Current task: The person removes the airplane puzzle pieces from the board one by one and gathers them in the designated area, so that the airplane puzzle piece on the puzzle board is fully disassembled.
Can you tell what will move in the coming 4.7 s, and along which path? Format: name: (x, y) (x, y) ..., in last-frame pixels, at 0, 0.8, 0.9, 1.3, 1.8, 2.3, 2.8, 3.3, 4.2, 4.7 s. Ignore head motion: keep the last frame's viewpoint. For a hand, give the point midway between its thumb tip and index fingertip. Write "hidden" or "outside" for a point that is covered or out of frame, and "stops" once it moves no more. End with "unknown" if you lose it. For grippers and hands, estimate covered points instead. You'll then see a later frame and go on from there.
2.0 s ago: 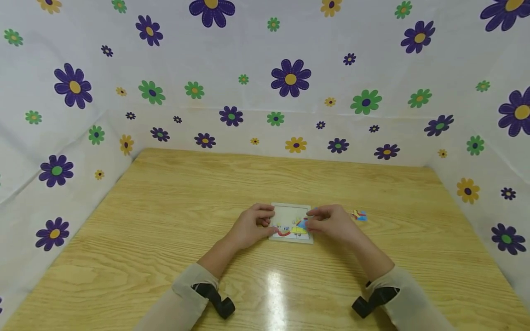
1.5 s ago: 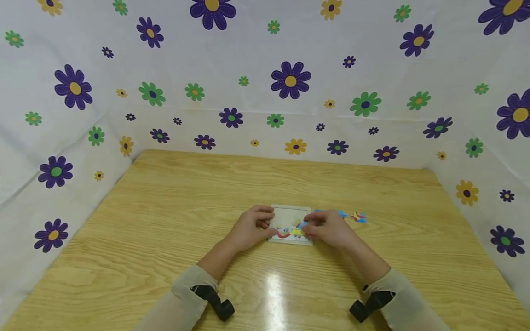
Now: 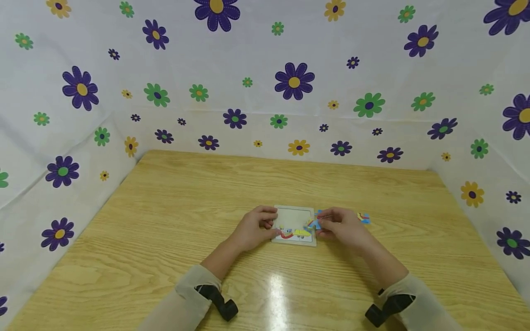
blue puzzle piece with airplane tail section: (315, 223) (337, 225) (341, 226) (353, 230) (361, 230) (360, 230) hidden hidden (361, 232) (361, 232)
right hand: (317, 217) (340, 220) (343, 221) (354, 222) (361, 227) (361, 229) (355, 223) (339, 222) (307, 221) (293, 222)

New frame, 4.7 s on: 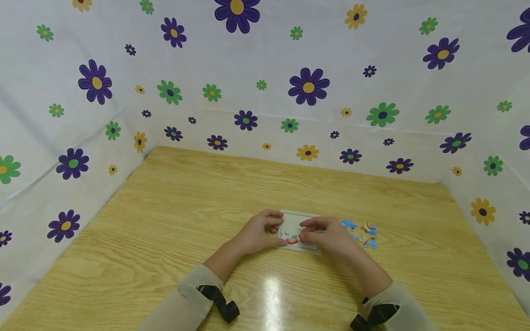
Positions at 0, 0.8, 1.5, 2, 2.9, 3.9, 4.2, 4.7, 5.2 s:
white corner puzzle piece with red airplane nose: (285, 237) (283, 238) (292, 239) (296, 238) (319, 239) (328, 247) stops
right hand: (300, 228) (287, 231) (296, 229) (302, 231) (324, 235) (329, 244) (329, 246) (327, 238) (317, 236)

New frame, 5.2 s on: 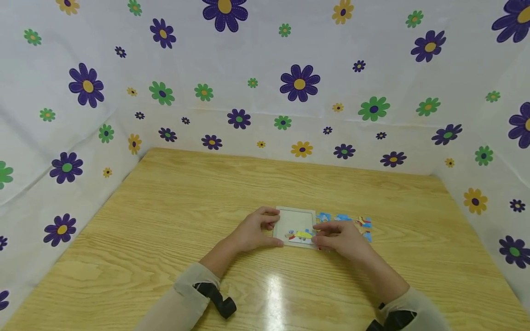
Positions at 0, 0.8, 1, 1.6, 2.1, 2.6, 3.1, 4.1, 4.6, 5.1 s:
puzzle edge piece with red and yellow airplane belly: (292, 235) (291, 236) (291, 236) (294, 235) (301, 235) (314, 237) (330, 239) (348, 246) stops
right hand: (312, 231) (296, 232) (296, 234) (300, 232) (307, 230) (318, 231) (335, 232) (348, 239) stops

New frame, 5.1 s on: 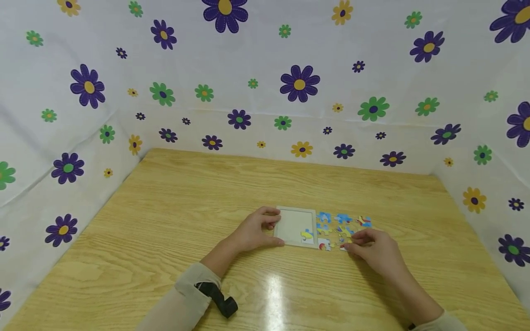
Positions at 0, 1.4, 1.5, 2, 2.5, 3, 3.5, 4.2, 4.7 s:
white corner puzzle piece with yellow airplane wing: (306, 236) (307, 236) (307, 236) (307, 236) (310, 236) (317, 239) (339, 239) (362, 244) (364, 248)
right hand: (346, 241) (306, 234) (306, 234) (306, 233) (314, 230) (319, 232) (340, 235) (363, 240) (364, 244)

